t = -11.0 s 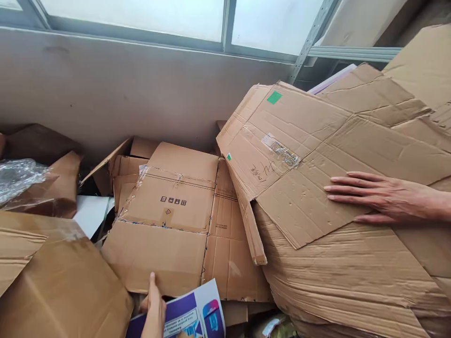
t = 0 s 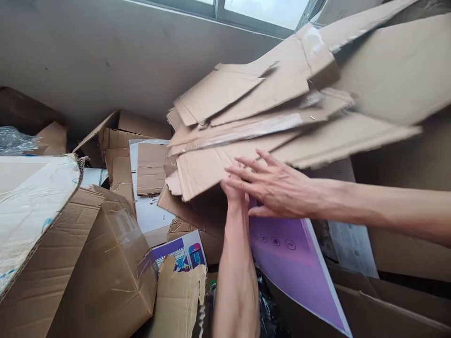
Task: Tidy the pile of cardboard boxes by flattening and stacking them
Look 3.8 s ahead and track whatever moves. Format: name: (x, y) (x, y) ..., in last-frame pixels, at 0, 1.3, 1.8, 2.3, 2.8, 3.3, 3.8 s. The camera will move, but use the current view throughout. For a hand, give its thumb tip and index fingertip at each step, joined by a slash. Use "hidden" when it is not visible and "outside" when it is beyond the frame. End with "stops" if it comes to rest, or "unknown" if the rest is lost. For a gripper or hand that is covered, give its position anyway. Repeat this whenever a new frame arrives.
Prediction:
stack of flattened brown cardboard: (257, 117) hidden hidden (244, 120) (259, 125) (264, 124) (297, 108)
torn cardboard with white label: (194, 235) (214, 233) (230, 225) (253, 213) (265, 205) (270, 208) (296, 202)
white and orange boards with small cardboard piece: (151, 188) (151, 188) (151, 188) (151, 188) (183, 189) (183, 192) (193, 152)

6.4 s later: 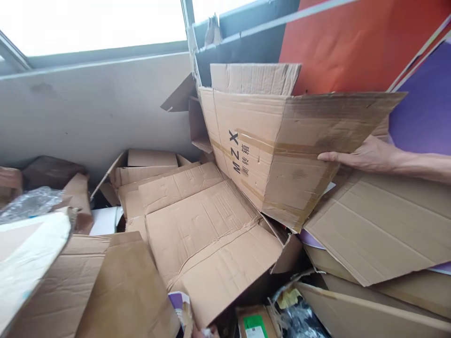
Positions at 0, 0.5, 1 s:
white and orange boards with small cardboard piece: (324, 52) (304, 53) (347, 57)
flattened MZX box: (275, 150) (293, 141) (330, 154)
plain flattened brown box: (211, 244) (268, 176) (266, 182)
left hand: (210, 289)/(208, 294) (295, 285)/(280, 273) (390, 215)/(370, 219)
right hand: (321, 155)/(315, 146) (332, 161)/(325, 156) (370, 199)/(373, 207)

